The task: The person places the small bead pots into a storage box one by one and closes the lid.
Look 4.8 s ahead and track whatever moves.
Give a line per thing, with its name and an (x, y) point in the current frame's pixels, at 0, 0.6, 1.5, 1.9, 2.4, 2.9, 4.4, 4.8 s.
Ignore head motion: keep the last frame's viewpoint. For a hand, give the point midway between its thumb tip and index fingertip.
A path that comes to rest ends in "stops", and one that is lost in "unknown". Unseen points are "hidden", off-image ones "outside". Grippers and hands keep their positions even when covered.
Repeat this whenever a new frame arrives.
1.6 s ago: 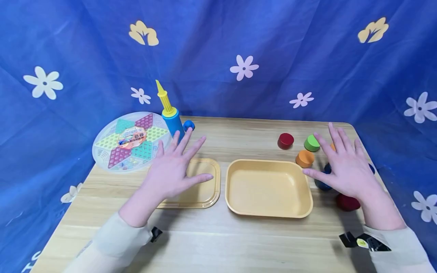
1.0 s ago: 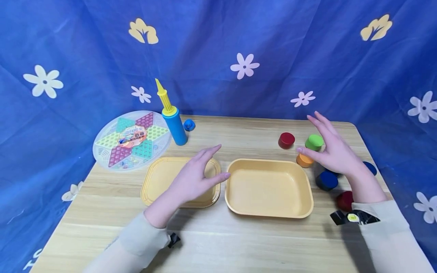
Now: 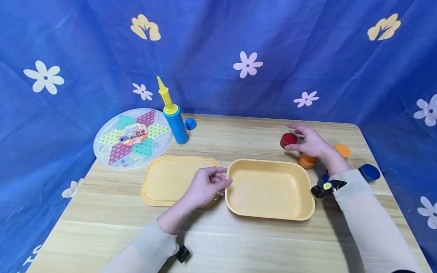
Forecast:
red bead pot: (289, 141) (287, 141) (288, 137) (280, 144) (258, 164) (243, 174) (239, 175) (239, 175)
right hand: (276, 137) (277, 141) (276, 138) (267, 144) (245, 166) (230, 176) (246, 165) (277, 143)

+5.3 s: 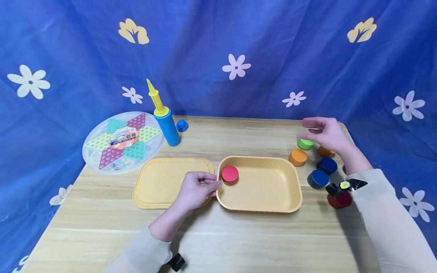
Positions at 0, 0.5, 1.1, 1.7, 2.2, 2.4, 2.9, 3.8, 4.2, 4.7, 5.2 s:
green bead pot: (305, 143) (305, 140) (303, 138) (291, 137) (273, 148) (267, 156) (254, 170) (247, 174) stops
right hand: (290, 128) (292, 136) (291, 136) (279, 136) (260, 150) (253, 158) (241, 172) (234, 176) (244, 166) (267, 145) (285, 147)

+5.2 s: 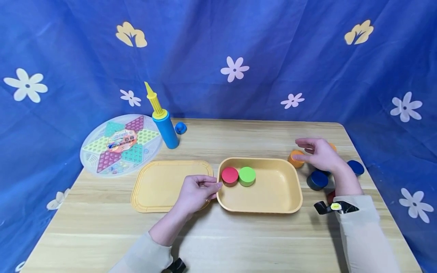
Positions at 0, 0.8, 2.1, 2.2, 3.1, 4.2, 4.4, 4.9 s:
orange bead pot: (296, 159) (297, 157) (269, 169) (267, 171) (263, 177) stops
right hand: (284, 149) (285, 156) (256, 170) (254, 171) (250, 178) (307, 175) (307, 177) (303, 179)

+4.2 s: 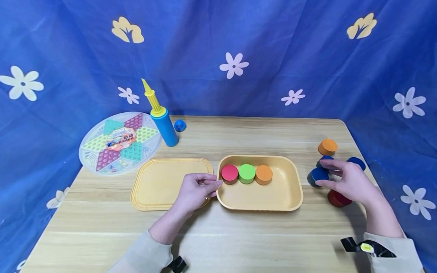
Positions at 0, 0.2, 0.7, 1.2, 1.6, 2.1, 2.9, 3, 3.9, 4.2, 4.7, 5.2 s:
blue bead pot: (318, 177) (318, 177) (317, 177) (315, 167) (305, 163) (285, 169) (282, 170) (283, 170) (279, 174) (279, 174) (281, 173) (280, 171)
right hand: (307, 172) (308, 175) (303, 176) (301, 167) (290, 164) (271, 171) (269, 172) (269, 172) (263, 175) (262, 174) (267, 172) (273, 170)

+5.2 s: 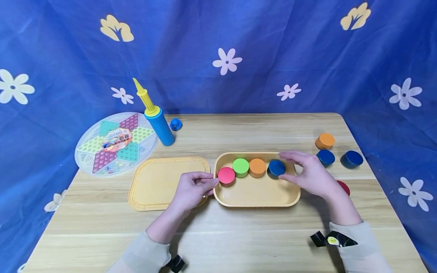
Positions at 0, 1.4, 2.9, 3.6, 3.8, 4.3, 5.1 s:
blue bead pot: (326, 158) (324, 158) (251, 181) (236, 190) (236, 190) (234, 192) (229, 192)
right hand: (269, 167) (314, 157) (237, 183) (222, 194) (222, 193) (223, 193) (230, 188)

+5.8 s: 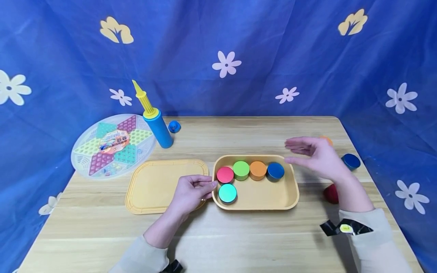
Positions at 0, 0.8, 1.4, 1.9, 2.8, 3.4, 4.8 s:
orange bead pot: (328, 141) (328, 141) (322, 144) (321, 143) (295, 149) (263, 173) (246, 193)
right hand: (275, 151) (310, 135) (311, 142) (308, 140) (283, 147) (251, 175) (233, 196)

